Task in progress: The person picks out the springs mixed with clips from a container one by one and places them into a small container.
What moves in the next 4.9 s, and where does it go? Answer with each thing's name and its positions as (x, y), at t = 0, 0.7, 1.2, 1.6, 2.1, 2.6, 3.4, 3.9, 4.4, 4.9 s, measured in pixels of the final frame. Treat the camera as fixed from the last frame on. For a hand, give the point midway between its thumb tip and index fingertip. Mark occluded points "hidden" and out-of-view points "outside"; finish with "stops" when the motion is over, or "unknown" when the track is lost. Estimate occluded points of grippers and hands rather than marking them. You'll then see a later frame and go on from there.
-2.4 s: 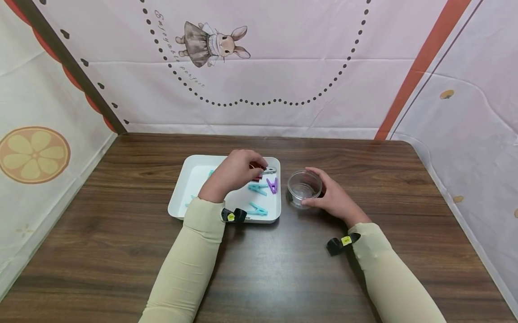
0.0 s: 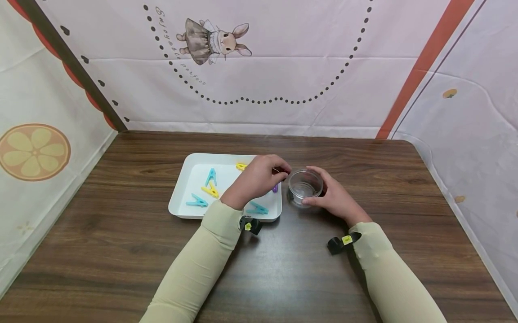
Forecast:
small dark red spring: (282, 173) (289, 176) hidden hidden hidden (302, 194) (298, 202) stops
left hand: (286, 174) (294, 178) (298, 181) (301, 184) (303, 186) (303, 185) (301, 183) (296, 179) (293, 176) (285, 172)

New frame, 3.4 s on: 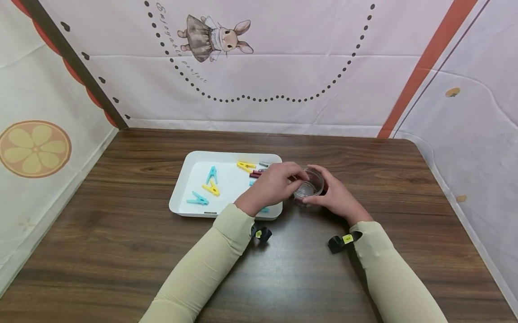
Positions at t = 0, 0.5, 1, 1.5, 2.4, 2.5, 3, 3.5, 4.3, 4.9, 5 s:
left hand: (302, 182) (297, 177) (294, 175) (286, 170) (276, 161) (275, 160) (266, 157) (261, 156) (257, 156) stops

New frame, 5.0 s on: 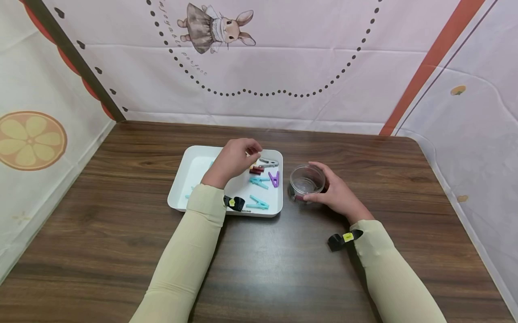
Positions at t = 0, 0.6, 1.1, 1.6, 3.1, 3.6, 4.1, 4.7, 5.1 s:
red coil spring: (259, 169) (259, 169) (259, 168) (259, 168) (258, 166) (256, 162) (255, 159) (258, 155) (260, 156)
left hand: (257, 153) (256, 161) (255, 167) (254, 170) (256, 171) (255, 165) (255, 161) (258, 158) (261, 159)

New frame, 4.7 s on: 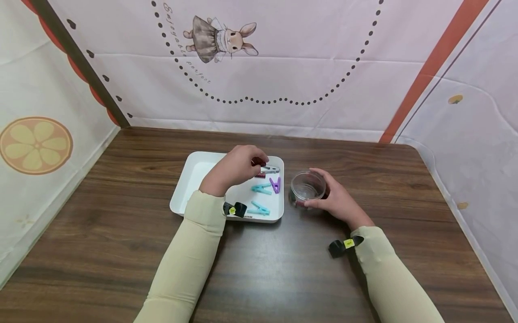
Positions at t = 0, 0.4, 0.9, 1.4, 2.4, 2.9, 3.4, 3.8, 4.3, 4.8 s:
red coil spring: (260, 161) (262, 162) (266, 163) (271, 164) (282, 168) (287, 169) (294, 172) (298, 176) (301, 181) (305, 190)
left hand: (260, 164) (263, 165) (267, 166) (272, 167) (283, 171) (288, 174) (295, 176) (299, 179) (302, 184) (303, 185)

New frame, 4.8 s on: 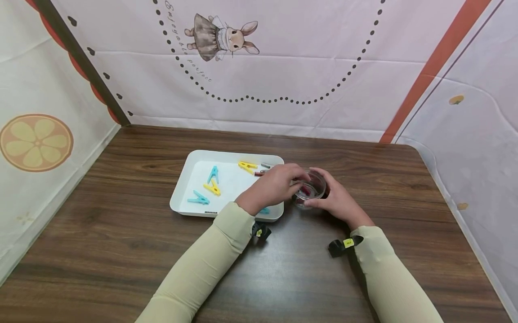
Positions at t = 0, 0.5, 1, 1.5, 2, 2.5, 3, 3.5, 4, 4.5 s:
left hand: (303, 184) (300, 180) (295, 175) (289, 169) (281, 162) (274, 159) (269, 158) (265, 154) (263, 158) (262, 160)

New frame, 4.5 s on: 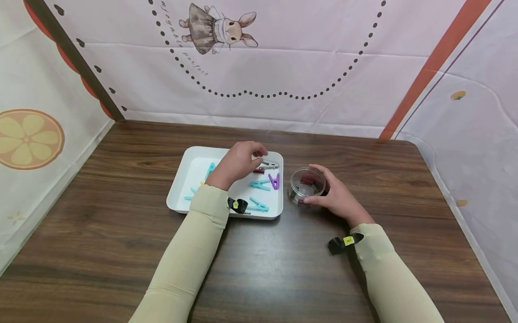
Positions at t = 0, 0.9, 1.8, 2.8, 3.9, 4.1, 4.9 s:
red coil spring: (259, 170) (262, 172) (262, 175) (261, 167) (260, 159) (262, 159) (268, 158)
left hand: (261, 158) (260, 168) (258, 174) (259, 170) (264, 161) (266, 160) (273, 160)

